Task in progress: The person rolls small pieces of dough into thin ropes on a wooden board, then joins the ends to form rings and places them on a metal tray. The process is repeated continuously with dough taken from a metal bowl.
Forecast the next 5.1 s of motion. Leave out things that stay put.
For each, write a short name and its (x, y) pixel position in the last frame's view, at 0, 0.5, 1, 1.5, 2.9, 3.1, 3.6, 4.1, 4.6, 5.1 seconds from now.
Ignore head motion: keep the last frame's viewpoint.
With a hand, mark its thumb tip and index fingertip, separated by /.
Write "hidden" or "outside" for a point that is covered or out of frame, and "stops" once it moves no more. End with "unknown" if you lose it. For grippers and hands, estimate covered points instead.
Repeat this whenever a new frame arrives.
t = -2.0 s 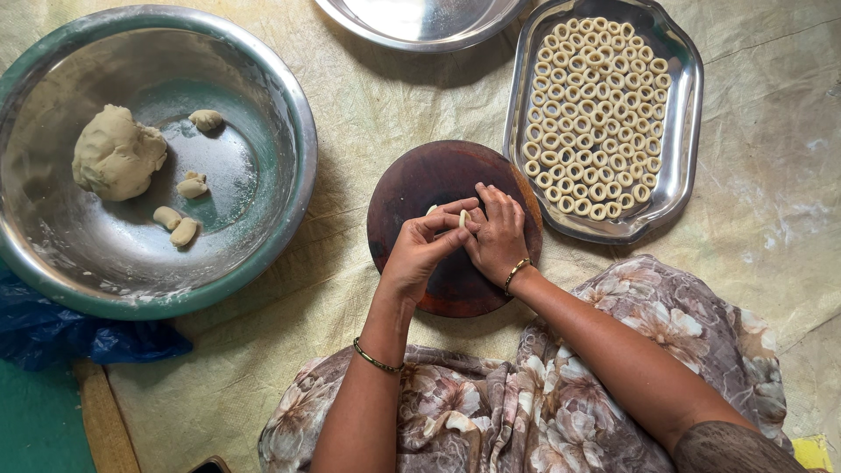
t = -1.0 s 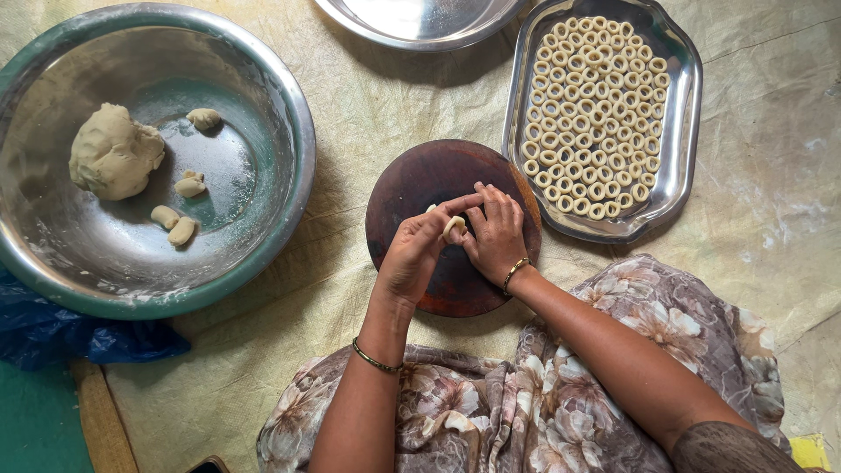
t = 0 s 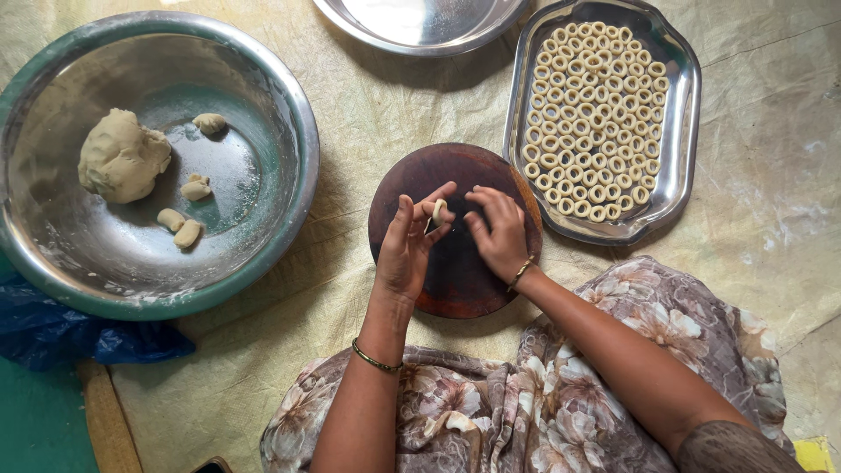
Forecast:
pale dough ring: (439, 212) (456, 203) (467, 205) (461, 211) (513, 171) (560, 138) (642, 85) (622, 59) hidden hidden
left hand: (401, 198)/(442, 219) (446, 204)/(445, 198) (469, 223)/(461, 203) (455, 212)/(460, 215) (458, 220)/(459, 214) (458, 216)/(460, 210) (454, 212)/(458, 207) (455, 210)/(459, 203) (454, 211)/(458, 203) (397, 201)/(401, 192)
right hand: (468, 213)/(470, 196) (463, 220)/(466, 202) (478, 206)/(479, 197) (474, 212)/(471, 197) (526, 172)/(527, 158) (573, 143)/(576, 136) (644, 78)/(651, 74) (620, 56)/(625, 50) (639, 60)/(641, 55) (697, 133)/(697, 127)

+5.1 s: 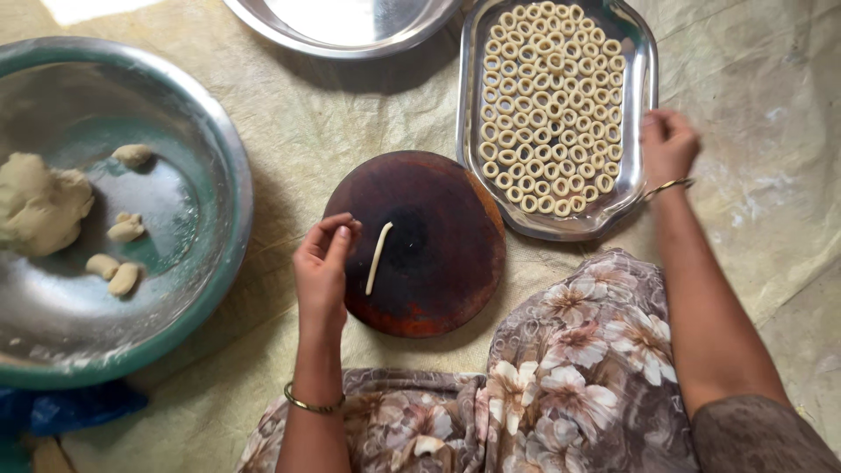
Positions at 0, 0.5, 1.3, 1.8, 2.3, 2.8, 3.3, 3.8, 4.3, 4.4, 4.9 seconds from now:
thin dough rope: (377, 256) (374, 264) (408, 259) (424, 251) (413, 246) (410, 258) (408, 255) (407, 254) (415, 261) stops
left hand: (346, 228)/(350, 218) (333, 231)/(334, 221) (412, 261)/(408, 251) (415, 259)/(417, 260) (407, 253)/(412, 250) (406, 258)/(412, 248) (410, 258)/(416, 248) (408, 257)/(414, 249) (412, 255)/(417, 256) stops
right hand: (649, 117)/(648, 111) (408, 248)/(395, 231) (428, 247)/(423, 238) (455, 235)/(445, 225) (433, 258)/(438, 244) (417, 270)/(429, 251) (415, 266)/(416, 255) (418, 261)/(412, 255) (446, 230)/(441, 225) (441, 234)/(437, 229) (421, 261)/(408, 251)

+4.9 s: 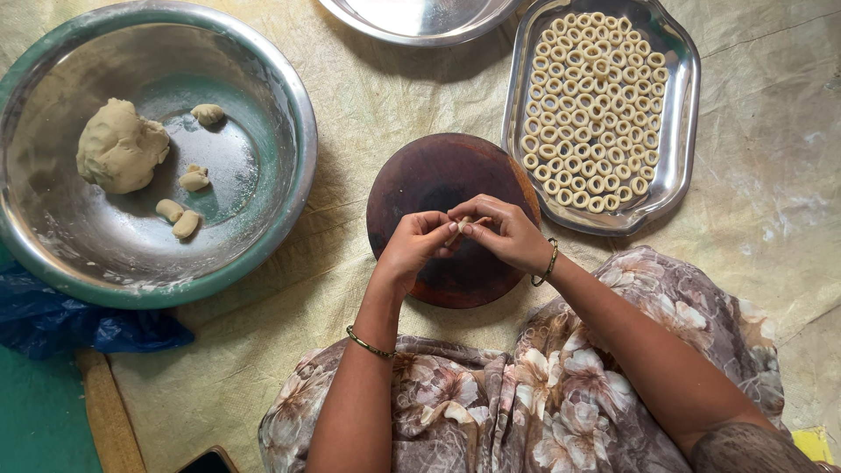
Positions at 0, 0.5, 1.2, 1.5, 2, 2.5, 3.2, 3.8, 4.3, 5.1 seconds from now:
thin dough rope: (460, 225) (465, 230) (468, 225) (467, 222) (465, 221) (463, 237) (461, 224) (456, 220) (451, 213) (447, 205)
left hand: (457, 222)/(461, 231) (457, 226)/(453, 233) (436, 220)/(425, 223) (435, 213)/(430, 209) (466, 227)/(466, 227) (458, 224)/(464, 233) (449, 216)/(463, 219) (451, 219)/(462, 215) (442, 206)/(456, 209) (438, 206)/(452, 198)
right hand: (464, 228)/(452, 218) (460, 237)/(453, 226) (471, 223)/(465, 215) (472, 219)/(468, 211) (468, 225)/(462, 201) (462, 234)/(460, 226) (475, 220)/(468, 187) (489, 200)/(487, 175) (486, 201)/(481, 182) (485, 201)/(479, 187)

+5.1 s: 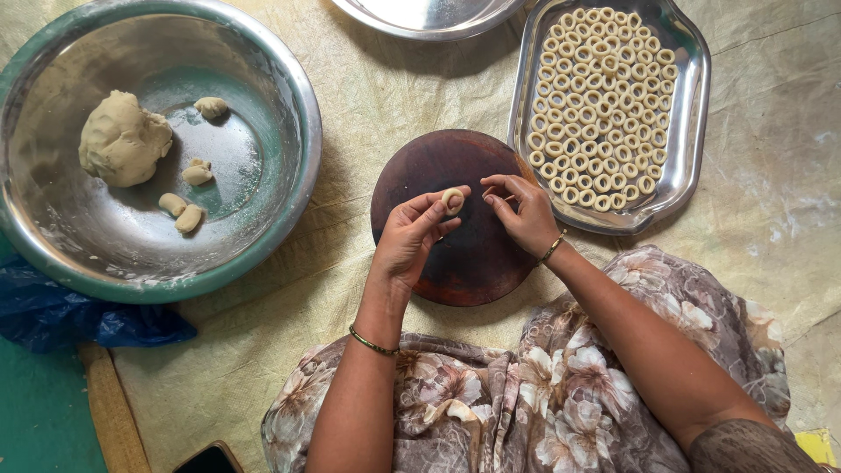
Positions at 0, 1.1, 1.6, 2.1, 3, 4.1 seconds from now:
thin dough rope: (452, 201) (462, 213) (464, 210) (459, 217) (459, 221) (538, 175)
left hand: (443, 201)/(457, 194) (455, 208)/(466, 217) (461, 204)/(469, 215) (452, 199)/(459, 219) (457, 209)/(460, 219) (453, 213)/(451, 213)
right hand: (489, 197)/(484, 182) (469, 220)/(458, 205) (470, 216)/(465, 198) (464, 219)/(460, 210) (467, 223)/(460, 210) (544, 174)/(548, 172)

